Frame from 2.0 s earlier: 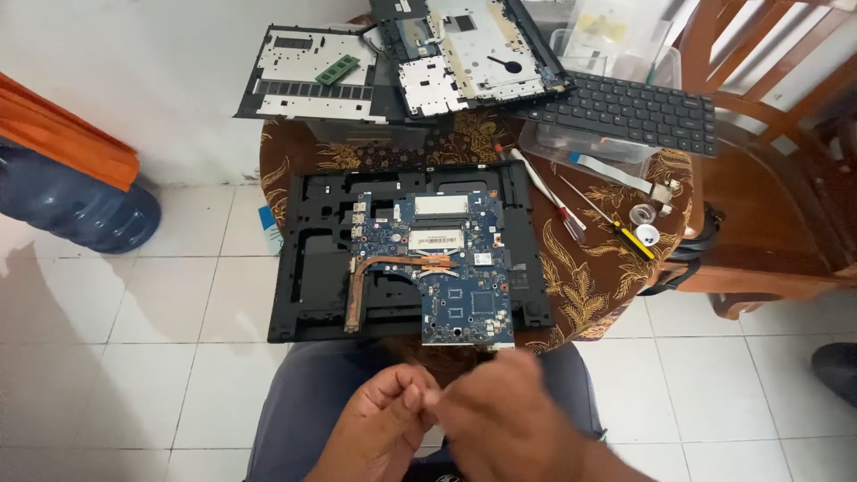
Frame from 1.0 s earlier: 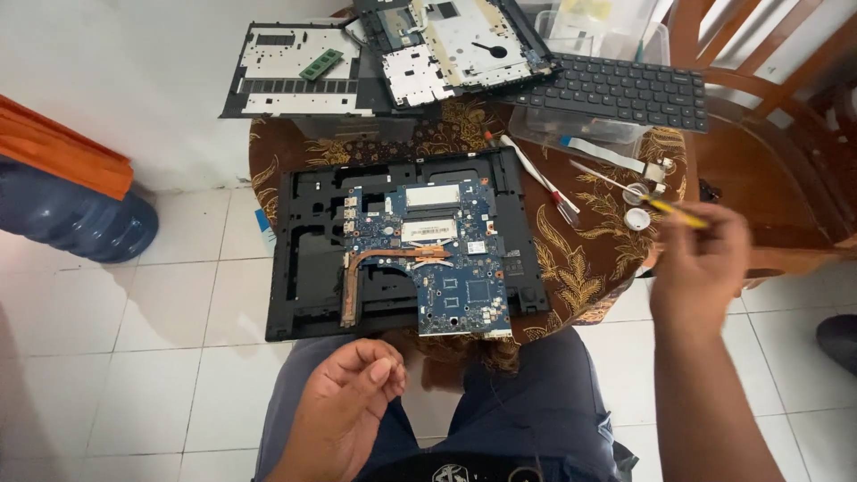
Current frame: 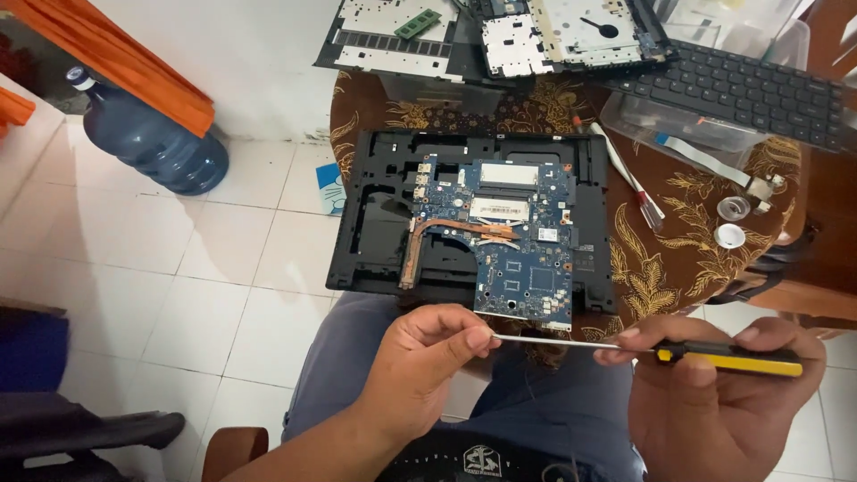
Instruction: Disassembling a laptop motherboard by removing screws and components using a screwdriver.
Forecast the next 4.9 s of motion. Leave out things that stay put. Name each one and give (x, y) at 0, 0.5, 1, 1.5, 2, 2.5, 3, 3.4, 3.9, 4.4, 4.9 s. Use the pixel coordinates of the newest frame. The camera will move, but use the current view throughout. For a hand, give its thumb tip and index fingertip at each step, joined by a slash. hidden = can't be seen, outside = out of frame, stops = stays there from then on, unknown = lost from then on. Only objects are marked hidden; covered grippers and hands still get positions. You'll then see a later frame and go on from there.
yellow and black screwdriver: (666, 353) (657, 313) (648, 303) (650, 298) (660, 254) (630, 240) (608, 236) (602, 234) (582, 219) (672, 217) (674, 215)
tiny screw: (493, 336) (509, 324) (517, 317) (520, 316) (540, 257) (519, 250) (511, 245) (510, 244) (501, 239) (551, 250) (545, 253)
left hand: (481, 331)/(487, 332) (503, 327)/(503, 329) (511, 325)/(510, 311) (525, 351)/(510, 294) (497, 245)/(506, 235) (507, 242)/(508, 243) (507, 243)/(509, 242) (508, 242)/(509, 243) (506, 244)/(502, 245) (516, 258)/(517, 238) (523, 260)/(518, 249)
right hand: (699, 356)/(744, 341) (681, 314)/(700, 297) (672, 296)/(680, 288) (673, 290)/(684, 281) (692, 247)/(718, 245) (664, 236)/(694, 238) (644, 233)/(674, 238) (638, 233)/(670, 238) (616, 211)/(644, 214) (709, 204)/(679, 220) (717, 207)/(680, 218)

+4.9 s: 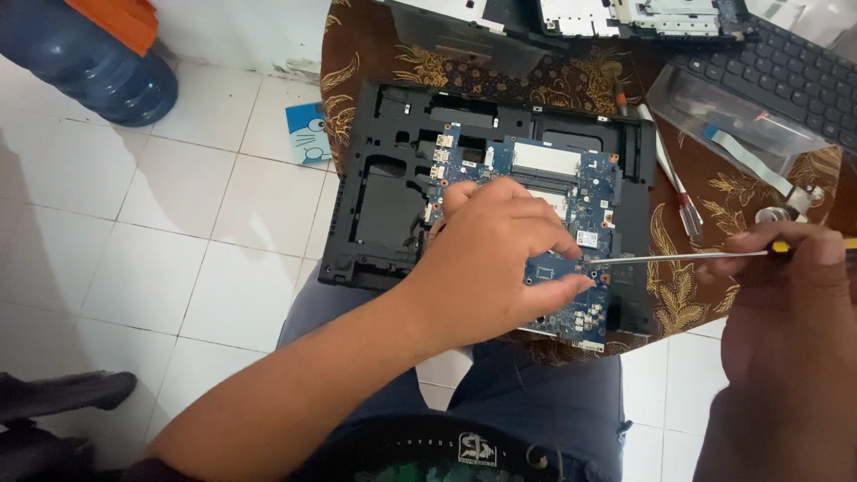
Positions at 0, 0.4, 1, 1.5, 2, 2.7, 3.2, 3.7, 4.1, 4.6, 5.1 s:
yellow and black screwdriver: (778, 249) (771, 253) (767, 257) (752, 265) (760, 223) (745, 217) (681, 235) (667, 235) stops
tiny screw: (588, 261) (580, 267) (572, 276) (570, 284) (562, 266) (578, 249) (556, 251) stops
left hand: (589, 285)/(576, 265) (581, 274)/(577, 275) (576, 283)/(569, 281) (575, 283)/(565, 290) (575, 270)/(566, 278) (524, 245)/(540, 244) (519, 238)/(543, 244) stops
right hand: (826, 243)/(764, 243) (816, 241)/(775, 243) (817, 234)/(847, 209) (789, 242)/(833, 207) (813, 196)/(834, 173) (792, 195)/(812, 171) (693, 217)/(751, 210) (672, 222)/(730, 205) (679, 216)/(737, 203) stops

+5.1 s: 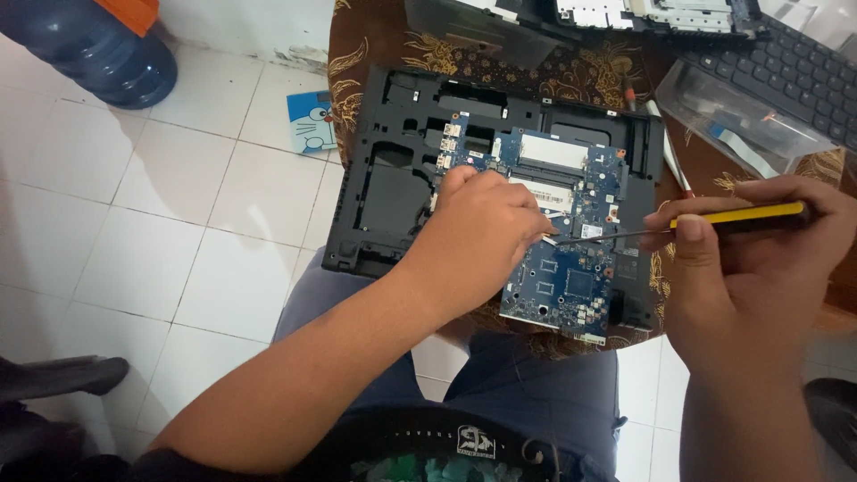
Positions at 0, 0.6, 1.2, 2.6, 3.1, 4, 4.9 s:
yellow and black screwdriver: (676, 225) (673, 225) (670, 225) (631, 207) (611, 236) (654, 233) (626, 228)
tiny screw: (557, 242) (556, 243) (555, 243) (546, 249) (531, 260) (542, 258) (541, 262)
right hand: (688, 208)/(748, 197) (683, 209)/(744, 197) (681, 208)/(741, 196) (610, 203)/(667, 153) (620, 232)/(621, 203) (683, 214)/(703, 195) (642, 199)/(673, 179)

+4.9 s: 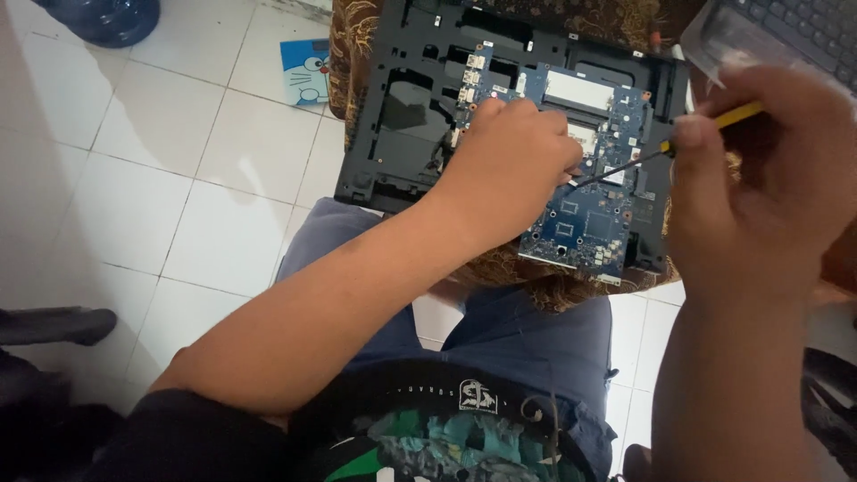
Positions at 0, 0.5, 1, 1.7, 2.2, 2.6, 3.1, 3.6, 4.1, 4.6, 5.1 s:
yellow and black screwdriver: (668, 147) (662, 144) (667, 145) (679, 130) (672, 142) (665, 151) (663, 141) (706, 150) (816, 228) (683, 267) (669, 211)
left hand: (547, 160)/(561, 179) (649, 182)/(636, 173) (644, 163)/(610, 184) (648, 150)/(644, 156) (645, 164)/(629, 175) (649, 188)/(652, 151) (640, 164)/(614, 178) (595, 175)/(605, 166) (540, 173)/(571, 177) (563, 179)/(572, 149) (491, 229)/(473, 147)
right hand: (690, 114)/(726, 92) (664, 101)/(726, 63) (705, 123)/(737, 73) (753, 109)/(761, 46) (715, 121)/(736, 82) (698, 130)/(727, 89) (701, 125)/(744, 83) (745, 129)/(801, 92) (809, 232)/(836, 201) (627, 277)/(678, 205) (651, 190)/(656, 164)

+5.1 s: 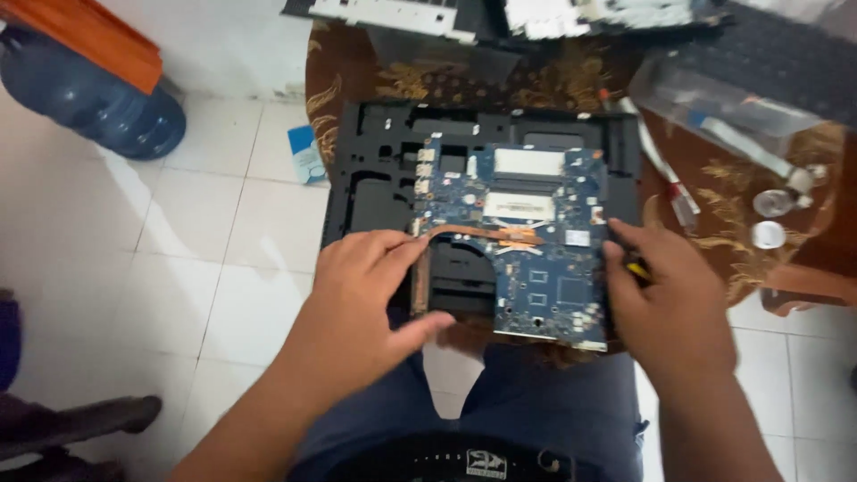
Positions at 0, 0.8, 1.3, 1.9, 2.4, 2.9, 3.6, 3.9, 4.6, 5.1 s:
yellow and black screwdriver: (637, 269) (637, 269) (637, 268) outside (808, 265) (756, 255) (746, 249) (748, 249) (763, 248) (781, 260)
small white round lid: (767, 236) (767, 236) (767, 236) (767, 236) (766, 234) (735, 235) (720, 241) (719, 242) (720, 245) (727, 250)
left hand: (452, 318)/(426, 240) (438, 318)/(420, 240) (438, 319)/(418, 240) (410, 294)/(387, 225) (414, 292)/(395, 231) (426, 331)/(411, 274) (430, 341)/(421, 286) (428, 342)/(418, 287) (423, 340)/(416, 288) (448, 350)/(445, 296)
right hand: (613, 251)/(616, 222) (600, 255)/(607, 224) (600, 256)/(607, 223) (828, 237)/(831, 227) (781, 256)/(782, 239) (736, 256)/(732, 244) (712, 244)/(720, 251) (715, 240)/(724, 241) (735, 242)/(726, 238) (735, 244)/(742, 229)

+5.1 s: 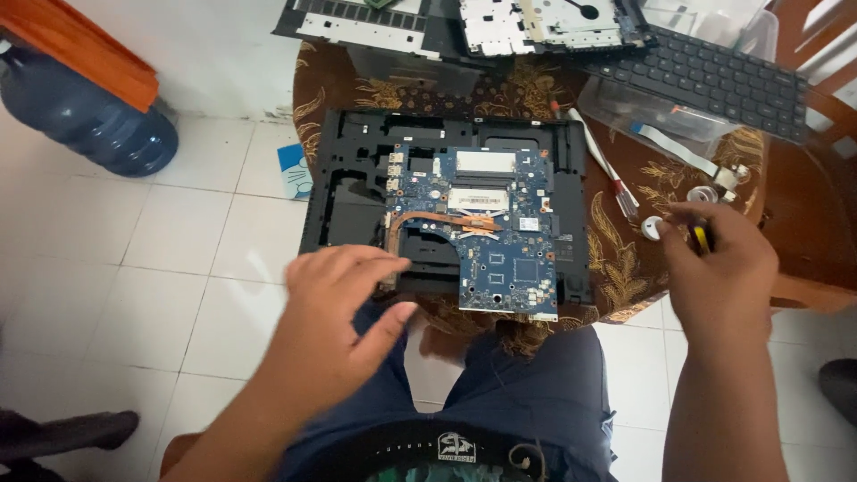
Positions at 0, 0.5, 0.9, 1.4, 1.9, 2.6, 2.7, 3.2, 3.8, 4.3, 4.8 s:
yellow and black screwdriver: (700, 237) (545, 426) (535, 424) (604, 390) (673, 348) (620, 281) (618, 265) (612, 244) (618, 240) (575, 190) (561, 191)
tiny screw: hidden (496, 346) (488, 349) (453, 321) (462, 331) (481, 291) (490, 275) (511, 248) (511, 241) (467, 204) (459, 205)
left hand: (410, 304)/(410, 265) (485, 349)/(501, 345) (479, 356)/(483, 353) (443, 308)/(451, 322) (447, 320)/(457, 339) (474, 295)/(471, 295) (493, 290)/(485, 278) (509, 253)/(504, 253) (460, 232)/(461, 205) (437, 224)/(442, 216) (433, 227)/(438, 218)
right hand: (664, 225)/(669, 213) (502, 374)/(519, 347) (488, 380)/(499, 353) (576, 353)/(553, 341) (706, 354)/(669, 326) (643, 265)/(686, 262) (642, 252)/(670, 248) (631, 232)/(646, 231) (636, 227)/(650, 229) (600, 170)/(627, 169) (581, 173)/(607, 173)

